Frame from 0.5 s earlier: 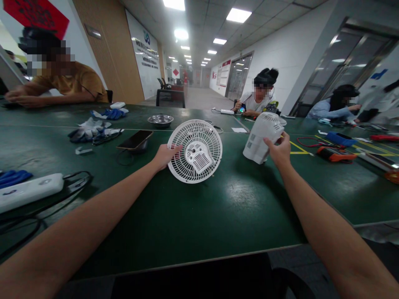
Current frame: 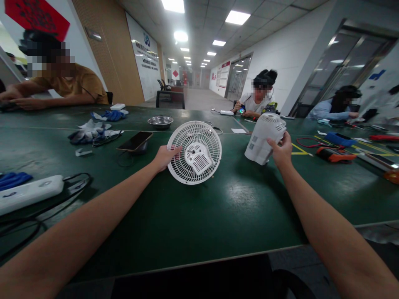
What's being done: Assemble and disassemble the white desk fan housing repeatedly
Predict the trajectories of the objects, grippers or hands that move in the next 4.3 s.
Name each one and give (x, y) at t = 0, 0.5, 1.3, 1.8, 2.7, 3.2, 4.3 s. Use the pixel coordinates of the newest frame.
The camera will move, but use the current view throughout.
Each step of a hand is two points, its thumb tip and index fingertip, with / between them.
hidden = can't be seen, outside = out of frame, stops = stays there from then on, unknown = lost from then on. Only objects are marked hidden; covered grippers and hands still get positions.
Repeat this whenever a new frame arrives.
white round fan grille with motor: (194, 153) (194, 153) (195, 152) (194, 153) (195, 162) (194, 172) (194, 174)
stack of white motor covers: (265, 139) (263, 147) stops
white vented motor cover: hidden (274, 124) (228, 150) (222, 148) (222, 148) (222, 148) (204, 147)
left hand: (182, 148)/(182, 148) (182, 148)/(181, 149) (183, 148)/(181, 149) (183, 148)/(181, 150) (173, 137)/(178, 153) (184, 149)/(179, 156) (183, 149)/(178, 158)
right hand: (268, 139)/(279, 130) (269, 137)/(287, 126) (227, 160)/(236, 151) (211, 156)/(205, 164) (213, 161)/(224, 155) (214, 161)/(219, 151) (211, 160)/(222, 137)

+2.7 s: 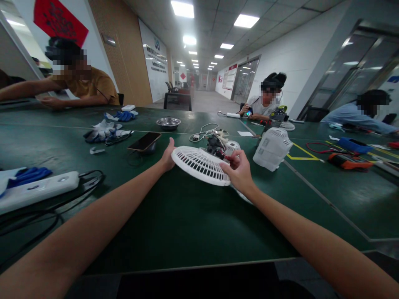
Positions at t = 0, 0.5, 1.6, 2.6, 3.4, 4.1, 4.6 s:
white round fan grille with motor: (203, 164) (201, 174) (201, 176) (201, 179) (201, 180) (207, 179) (208, 178)
white vented motor cover: (233, 149) (233, 149) (214, 151) (212, 156) (211, 156) (212, 157) (213, 159)
left hand: (181, 138)/(186, 154) (191, 151)/(186, 157) (190, 150)/(186, 160) (202, 167)/(210, 152) (205, 169)/(209, 154) (210, 177)/(210, 135) (214, 175)/(213, 138)
right hand: (220, 164)/(232, 158) (222, 164)/(226, 154) (219, 163)/(231, 140) (217, 169)/(222, 143) (216, 169)/(221, 145) (219, 171)/(224, 142) (222, 174)/(222, 144)

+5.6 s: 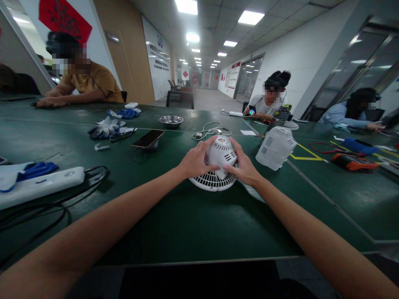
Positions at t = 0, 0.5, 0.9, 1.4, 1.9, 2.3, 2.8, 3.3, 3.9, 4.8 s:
white round fan grille with motor: (212, 176) (210, 171) (210, 170) (216, 152) (214, 155) (214, 155) (207, 152) stops
white vented motor cover: (221, 154) (222, 152) (222, 152) (235, 139) (228, 156) (230, 156) (244, 154) stops
left hand: (218, 169)/(216, 136) (195, 147)/(197, 148) (194, 147)/(197, 148) (190, 138)/(197, 140) (201, 149)/(200, 150) (202, 150)/(200, 151) (196, 149)/(194, 149) stops
right hand: (223, 167)/(229, 138) (227, 164)/(230, 140) (223, 171)/(231, 141) (236, 150)/(235, 145) (231, 153)/(219, 159) (231, 154)/(224, 153) (245, 162)/(248, 147) (278, 146)/(299, 136) (263, 156)/(280, 148) (261, 158)/(278, 150)

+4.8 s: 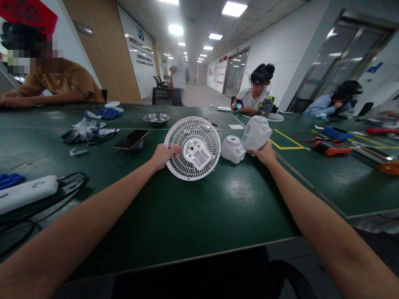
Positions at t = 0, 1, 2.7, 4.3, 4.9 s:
stack of white motor covers: (256, 135) (255, 119) (264, 132) (265, 137) (265, 137)
right hand: (249, 151)/(264, 141) (244, 137)/(257, 134) (261, 139)/(278, 129) unknown

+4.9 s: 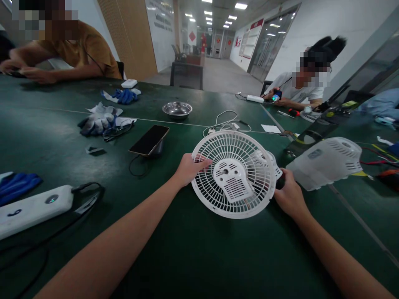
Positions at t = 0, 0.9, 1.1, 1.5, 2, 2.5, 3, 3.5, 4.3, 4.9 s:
white round fan grille with motor: (233, 174) (239, 177) (236, 186) (223, 192) (220, 189) stops
left hand: (212, 161)/(210, 162) (212, 156)/(212, 158) (196, 143)/(212, 156) (206, 159)/(211, 163) stops
right hand: (262, 182)/(274, 169) (267, 189)/(253, 170) (266, 194)/(269, 172) (245, 205)/(252, 180) (262, 182)/(276, 157) (284, 168)/(269, 167) (282, 168)/(266, 167) (281, 168)/(268, 168) stops

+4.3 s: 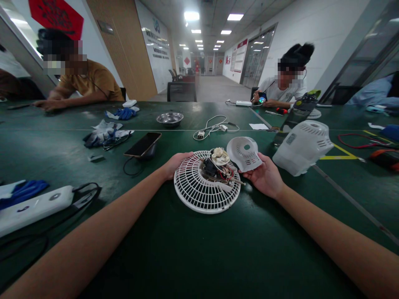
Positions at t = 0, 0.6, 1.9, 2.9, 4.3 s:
white round fan grille with motor: (208, 180) (208, 181) (208, 181) (211, 182) (214, 188)
white vented motor cover: (244, 154) (243, 155) (242, 156) (245, 156) (228, 162)
left hand: (193, 155)/(199, 158) (193, 155)/(198, 157) (194, 155)/(199, 157) (197, 155)/(199, 159) (210, 169)/(219, 153)
right hand: (256, 153)/(247, 155) (255, 154)/(245, 155) (254, 154)/(245, 155) (257, 153)/(246, 155) (234, 178)/(242, 146)

